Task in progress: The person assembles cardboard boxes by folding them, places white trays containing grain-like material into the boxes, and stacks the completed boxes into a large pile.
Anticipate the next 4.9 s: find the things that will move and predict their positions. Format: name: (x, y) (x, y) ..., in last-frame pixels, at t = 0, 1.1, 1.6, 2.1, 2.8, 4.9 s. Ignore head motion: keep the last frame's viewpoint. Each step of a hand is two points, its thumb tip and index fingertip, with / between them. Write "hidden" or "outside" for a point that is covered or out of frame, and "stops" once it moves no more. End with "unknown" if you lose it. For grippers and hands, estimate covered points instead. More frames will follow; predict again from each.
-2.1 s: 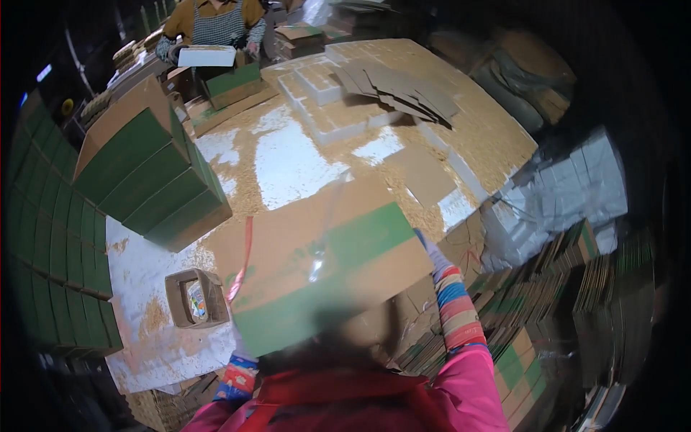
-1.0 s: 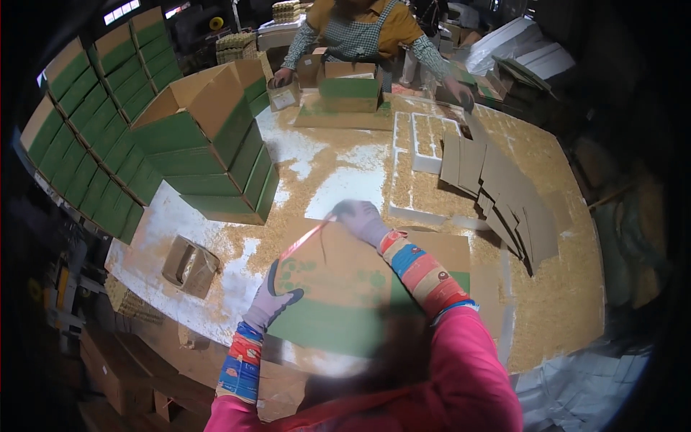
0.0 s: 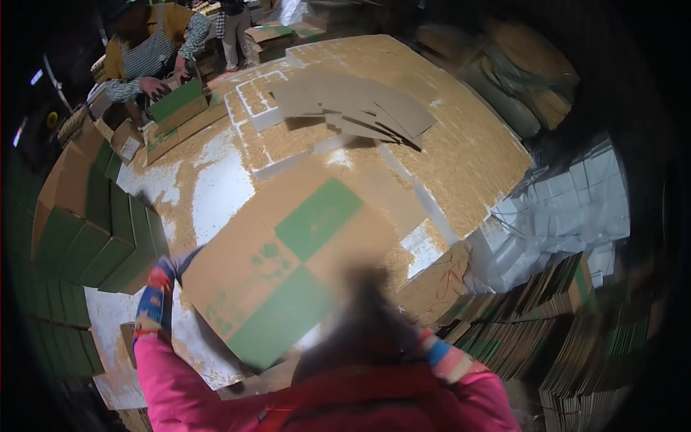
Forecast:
bundle of flattened green and brown boxes: (294, 259) (288, 232) stops
green and brown cardboard box: hidden hidden (299, 258) (275, 211) (274, 242) (293, 244)
left hand: (193, 245)/(195, 239) (250, 306)/(193, 291) (234, 316)/(238, 280) (168, 173)/(155, 131) (220, 249)/(150, 209) (207, 202)/(200, 177)
right hand: (370, 292)/(360, 285) (427, 264)/(432, 235) (356, 234)/(341, 209) (413, 223)/(386, 182) (334, 249)/(302, 213) (350, 121)/(319, 129)

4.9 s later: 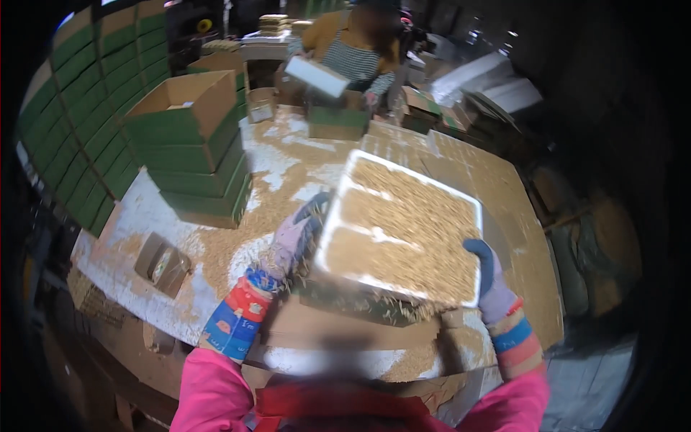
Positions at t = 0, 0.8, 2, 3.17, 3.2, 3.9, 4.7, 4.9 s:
green and brown cardboard box: (356, 297) (376, 260) (376, 260) (375, 255) (375, 258) (323, 109) (176, 86) (176, 86)
white foam tray of grain: (402, 230) (382, 252) (368, 258) hidden hidden hidden hidden hidden
small brown carton of packets: (163, 265) (176, 270) (223, 299) hidden hidden (223, 300) stops
cardboard liner sheet: hidden hidden (469, 276) (374, 263) (371, 268) hidden hidden hidden
left hand: (323, 223)/(329, 200) (200, 280)/(194, 271) (218, 288)/(216, 284) (305, 214)/(312, 209) (310, 224)/(318, 223) (137, 153)/(120, 145) (265, 265)/(257, 218) (311, 350)/(333, 304)
right hand: (467, 244)/(441, 233) (394, 296)/(392, 274) (500, 277)/(499, 271) (448, 269)/(440, 258) (441, 277)/(425, 271) (331, 126)/(323, 128) (357, 331)/(347, 302) (366, 345)/(360, 330)

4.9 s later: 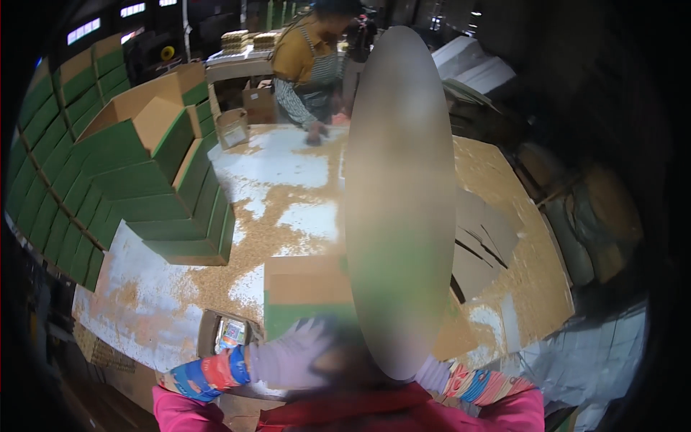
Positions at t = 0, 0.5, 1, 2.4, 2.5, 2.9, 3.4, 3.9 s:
green and brown cardboard box: (333, 302) (328, 217) (304, 284) (309, 274) (312, 278) (325, 278) (324, 277) (343, 274)
white foam tray of grain: hidden hidden hidden hidden (443, 240) (448, 311) (465, 300) (383, 203)
left hand: (322, 382)/(336, 332) (253, 190)/(252, 153) (249, 254)/(213, 199) (251, 240)/(258, 223) (249, 245)/(255, 229) (267, 248)/(272, 228) (269, 248)/(269, 224) (287, 235)/(282, 220)
right hand: (377, 364)/(369, 350) (398, 314)/(398, 291) (349, 289)/(345, 246) (448, 252)/(457, 244) (448, 242)/(455, 235) (443, 294)/(461, 279) (483, 288)/(493, 273) (411, 166)/(391, 157)

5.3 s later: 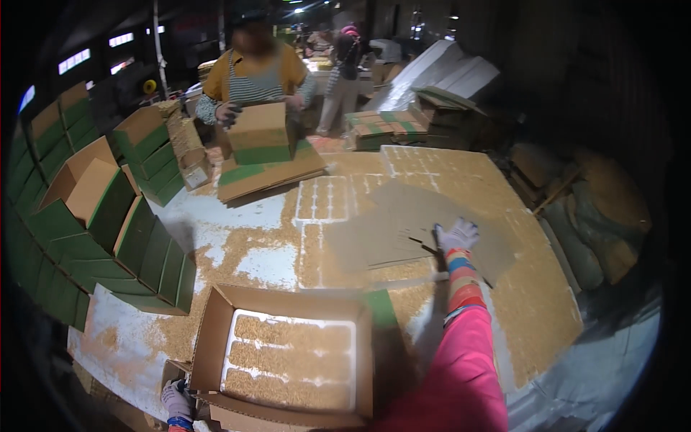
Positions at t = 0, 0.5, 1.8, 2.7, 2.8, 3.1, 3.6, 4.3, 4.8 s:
green and brown cardboard box: (283, 356) (286, 361) (296, 345) (175, 134) (131, 116) (75, 160) stops
green and brown cardboard box: hidden hidden hidden hidden hidden hidden (323, 351) (269, 324) (268, 344)
cardboard liner sheet: (453, 232) (451, 238) (286, 359) hidden hidden hidden hidden hidden hidden
left hand: (183, 387)/(180, 382) (218, 350)/(206, 295) (201, 334)/(208, 312) (56, 230)/(47, 218) (39, 230)/(37, 221) (71, 221)/(73, 211) (139, 322)/(115, 281) (181, 297)/(188, 263) (153, 299)/(178, 262)
right hand: (430, 226)/(455, 217) (425, 278)/(428, 256) (265, 381)/(252, 365) (233, 152)/(220, 155) (193, 120)/(186, 125) (109, 139)/(125, 133) (322, 422)/(300, 397) (305, 396)/(295, 362) (305, 368)/(304, 324)

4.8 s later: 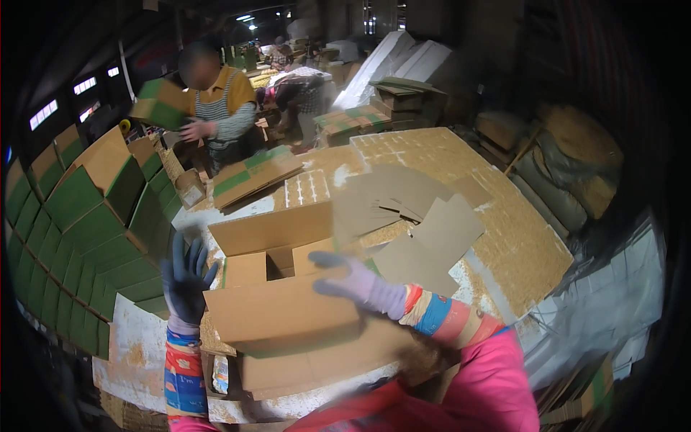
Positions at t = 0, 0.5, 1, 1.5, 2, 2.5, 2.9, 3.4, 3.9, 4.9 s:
green and brown cardboard box: (283, 283) (282, 307) (296, 293) (278, 299) (277, 292) (278, 293) (277, 300) (264, 338) (286, 297) (286, 297)
white foam tray of grain: (312, 235) (312, 235) (316, 236) (320, 238) (309, 253) (297, 253) (298, 165) (289, 291) (302, 303) (294, 298)
left hand: (189, 264)/(204, 239) (233, 298)/(229, 275) (236, 323)/(227, 302) (219, 303)/(202, 274) (219, 298)/(205, 273) (225, 300)/(212, 271) (227, 292)/(218, 264) (227, 274)/(227, 262) (212, 327)/(203, 323) (210, 369)/(205, 365)
right hand: (314, 294)/(308, 266) (325, 305)/(323, 273) (357, 328)/(357, 284) (316, 239)/(321, 226) (314, 244)/(324, 237) (310, 250)/(318, 232) (312, 146)/(307, 155) (293, 257)/(283, 240) (301, 274)/(292, 264) (419, 258)/(430, 236)

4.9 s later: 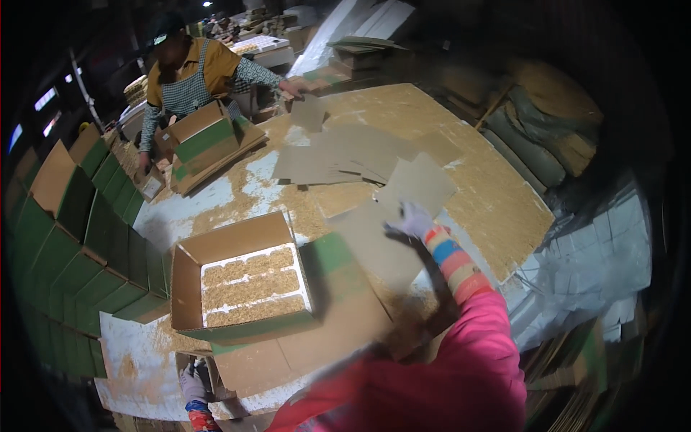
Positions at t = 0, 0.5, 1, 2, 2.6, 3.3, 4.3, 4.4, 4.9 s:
green and brown cardboard box: (243, 281) (243, 281) (243, 281) (243, 281) (257, 281) (29, 155) (24, 188) stops
green and brown cardboard box: hidden hidden hidden hidden hidden hidden (288, 321) (283, 323) (209, 270)
cardboard liner sheet: (416, 190) (380, 220) (305, 157) (256, 288) (273, 281) hidden hidden hidden hidden
small colorful packet: hidden (181, 283) (226, 265) hidden hidden hidden hidden hidden hidden
left hand: (195, 367)/(190, 363) (184, 295)/(176, 268) (234, 268)/(233, 245) (174, 354)/(165, 352) (237, 308)/(224, 289) (22, 246)/(28, 236) (267, 400)/(266, 368) (241, 397)/(240, 363) (147, 275)/(136, 241)
right hand: (386, 224)/(397, 199) (408, 218)/(417, 201) (353, 159)/(353, 143) (282, 325)/(274, 320) (309, 286)/(308, 270) (73, 106)/(75, 132) (326, 368)/(313, 353) (313, 362)/(305, 351) (282, 324)/(265, 307)

